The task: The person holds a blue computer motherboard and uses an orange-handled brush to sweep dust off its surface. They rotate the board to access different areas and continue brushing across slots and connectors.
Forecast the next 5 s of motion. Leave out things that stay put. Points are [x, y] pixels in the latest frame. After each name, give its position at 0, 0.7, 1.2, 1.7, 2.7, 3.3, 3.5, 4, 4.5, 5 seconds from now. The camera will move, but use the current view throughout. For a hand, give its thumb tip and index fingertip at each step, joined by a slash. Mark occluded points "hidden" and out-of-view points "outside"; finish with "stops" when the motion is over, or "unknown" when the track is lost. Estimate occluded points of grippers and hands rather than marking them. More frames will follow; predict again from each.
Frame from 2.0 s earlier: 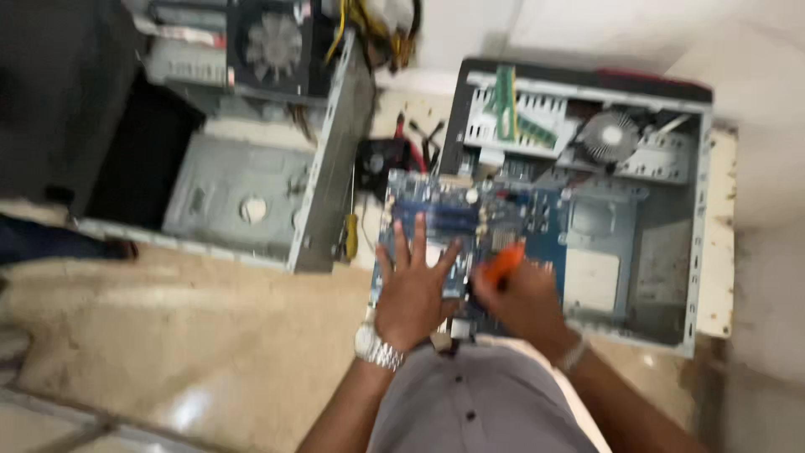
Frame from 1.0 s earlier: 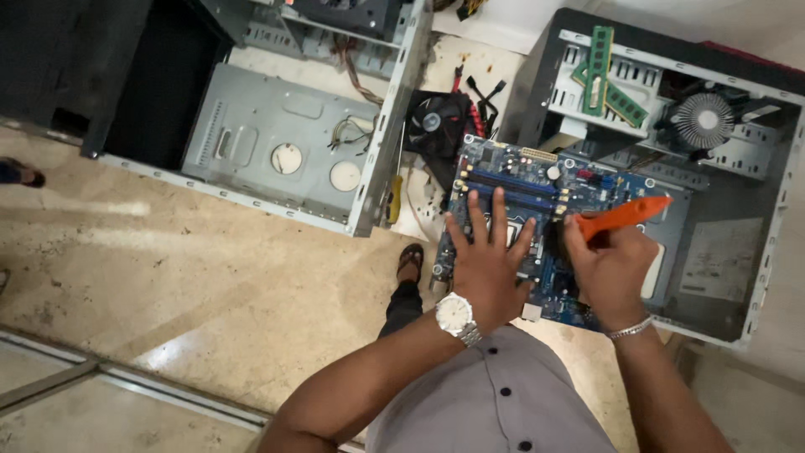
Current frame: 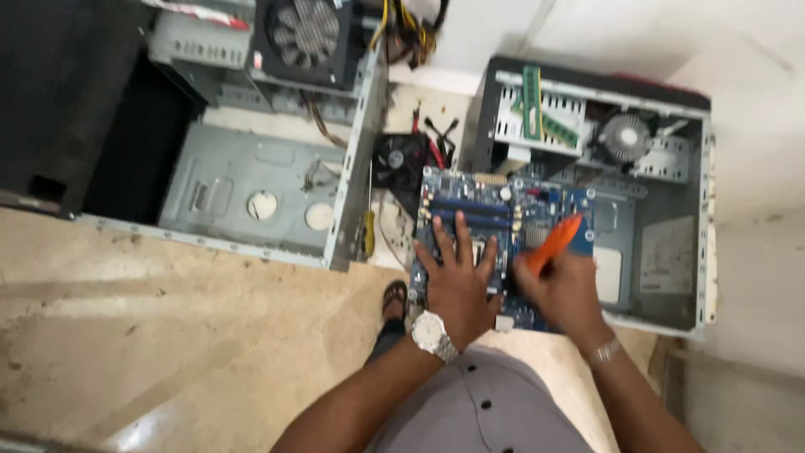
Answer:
orange-handled brush: [546, 249] [477, 203] [470, 200] [467, 205] [567, 216] [556, 403] [477, 362] [483, 376] [485, 371] [496, 364]
left hand: [500, 300]/[493, 241] [432, 228]/[409, 196] [433, 232]/[424, 202] [431, 234]/[421, 205] [437, 232]/[421, 200] [514, 277]/[521, 272] [534, 288]/[529, 283] [565, 300]/[564, 298] [575, 310]/[578, 306] [572, 302]/[571, 299]
right hand: [515, 256]/[531, 261] [463, 212]/[466, 202] [460, 211]/[462, 203] [454, 212]/[452, 197] [530, 227]/[537, 213] [544, 410]/[533, 415] [471, 380]/[477, 384] [485, 395]/[485, 400] [493, 389]/[500, 392] [503, 383]/[510, 386]

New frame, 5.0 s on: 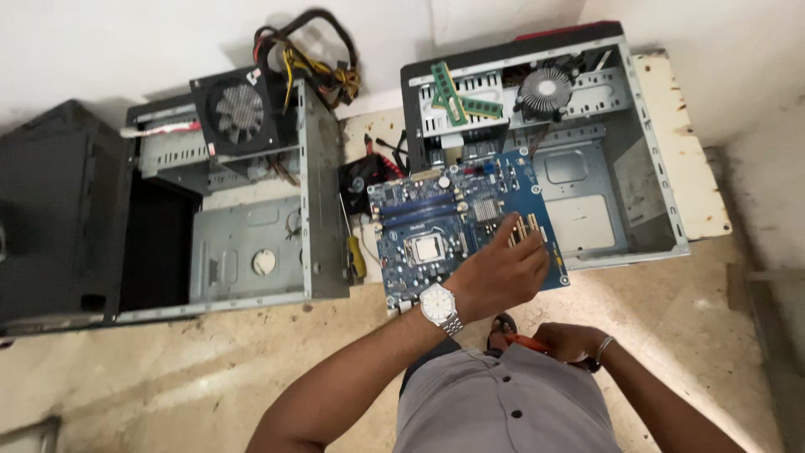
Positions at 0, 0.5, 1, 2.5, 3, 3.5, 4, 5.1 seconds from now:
orange-handled brush: [528, 344] [490, 333] hidden [544, 364] [567, 362] [708, 346] [644, 228] [588, 220]
left hand: [540, 259]/[538, 257] [504, 255]/[495, 254] [490, 252]/[488, 251] [489, 250]/[481, 253] [505, 250]/[501, 248] [522, 257]/[520, 244] [516, 241]/[513, 245] [516, 254]/[519, 238]
right hand: [539, 360]/[548, 361] [498, 361]/[501, 360] [493, 359]/[492, 349] [538, 370]/[548, 385] [554, 364]/[568, 383] [682, 358]/[688, 367] [600, 248]/[585, 244] [547, 248]/[560, 229]

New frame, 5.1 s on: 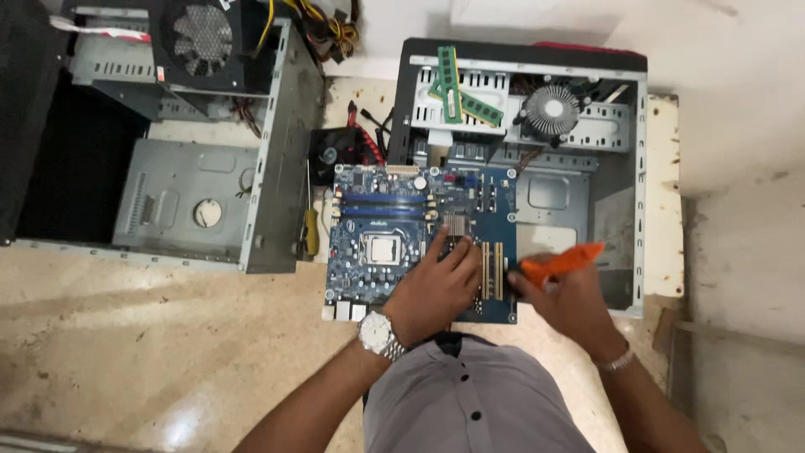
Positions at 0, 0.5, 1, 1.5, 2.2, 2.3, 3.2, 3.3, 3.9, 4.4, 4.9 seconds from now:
orange-handled brush: [553, 264] [546, 224] [543, 183] [553, 208] [619, 87] [604, 83] [604, 98] stops
left hand: [473, 282]/[480, 267] [477, 284]/[481, 269] [473, 285]/[482, 268] [471, 286]/[480, 268] [352, 293]/[347, 270] [341, 303]/[335, 280] [290, 244]/[251, 213] [299, 241]/[297, 205] [360, 270]/[346, 227] [363, 272]/[356, 228] [364, 271]/[357, 229]
right hand: [505, 281]/[524, 265] [505, 236]/[521, 242] [510, 209]/[521, 208] [508, 236]/[523, 238] [594, 120]/[622, 87] [588, 114]/[603, 92] [538, 236]/[543, 240] [552, 226]/[554, 229] [492, 261]/[518, 241] [495, 264]/[531, 249] [496, 264]/[517, 247]

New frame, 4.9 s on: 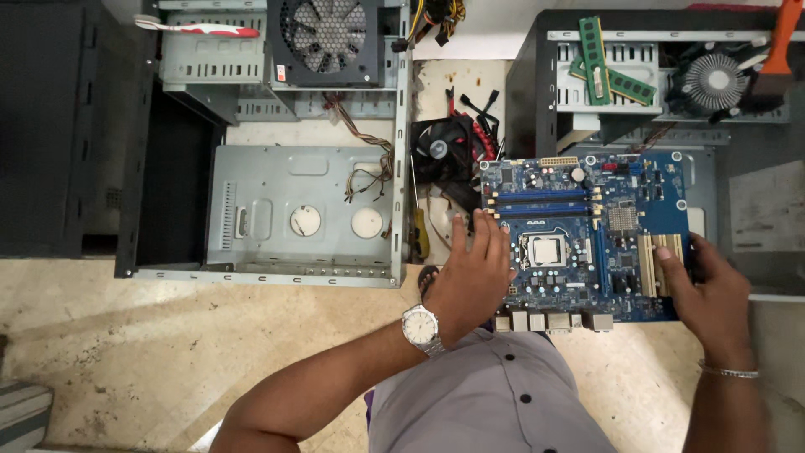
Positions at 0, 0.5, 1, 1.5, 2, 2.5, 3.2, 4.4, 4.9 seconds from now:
blue computer motherboard: [586, 238] [587, 237] [580, 237] [577, 238] [582, 237] [586, 236] [580, 232] [563, 243] [570, 242]
left hand: [519, 271]/[505, 227] [515, 271]/[504, 227] [509, 272]/[499, 227] [506, 272]/[499, 228] [514, 272]/[502, 226] [517, 273]/[504, 228] [514, 271]/[502, 227] [486, 264]/[471, 235] [481, 283]/[474, 271]
right hand: [662, 254]/[675, 233] [653, 251]/[664, 253] [642, 253]/[671, 269] [641, 253]/[673, 268] [650, 246]/[669, 264] [659, 248]/[670, 264] [653, 248]/[670, 266] [677, 250]/[657, 239] [687, 233]/[671, 205]

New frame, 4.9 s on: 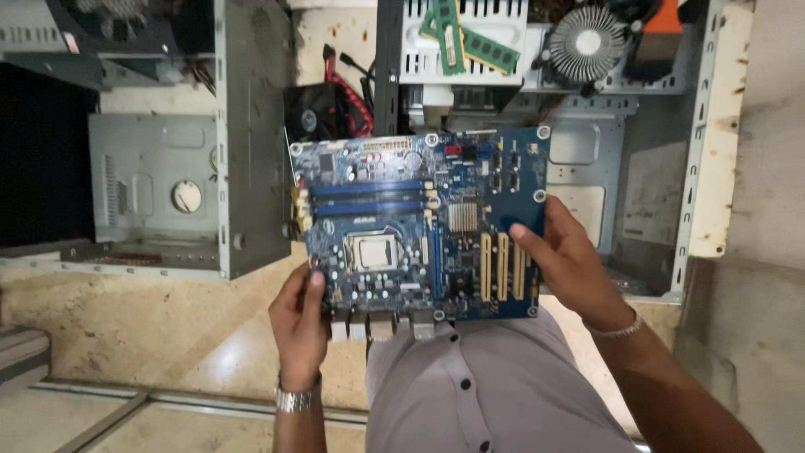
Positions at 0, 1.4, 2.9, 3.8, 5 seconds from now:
blue computer motherboard: [421, 226] [469, 231] [426, 228] [445, 218] [451, 212]
orange-handled brush: [662, 25] [662, 25] [662, 25] [282, 345] [331, 323]
left hand: [314, 272]/[317, 256] [336, 277]/[351, 274] [329, 288]/[333, 267] [367, 277]/[355, 275] [370, 276]/[365, 275]
right hand: [513, 227]/[512, 191] [521, 274]/[571, 242] [640, 93]/[672, 50] [369, 265]/[380, 259] [382, 247]/[394, 239]

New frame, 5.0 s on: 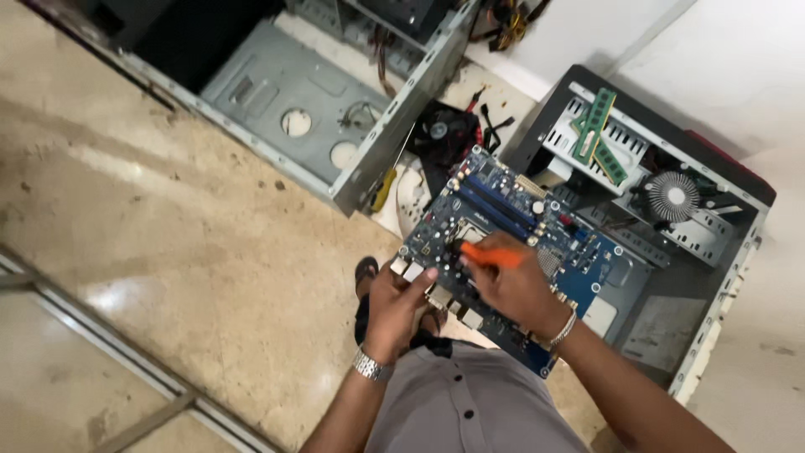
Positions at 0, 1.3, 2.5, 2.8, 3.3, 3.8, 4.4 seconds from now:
blue computer motherboard: [509, 258] [513, 252] [514, 251] [516, 253] [505, 252] [513, 259] [542, 264]
orange-handled brush: [485, 254] [482, 249] [470, 257] [477, 275] [617, 268] [614, 311] [719, 230]
left hand: [426, 267]/[410, 267] [423, 264]/[413, 258] [428, 262]/[416, 255] [429, 260]/[416, 253] [411, 272]/[395, 253] [422, 308]/[409, 245] [472, 331]/[439, 317]
right hand: [467, 246]/[478, 246] [456, 277]/[462, 265] [460, 287]/[476, 287] [461, 292]/[480, 295] [567, 287]/[573, 271] [580, 314]/[574, 311] [701, 234]/[685, 240]

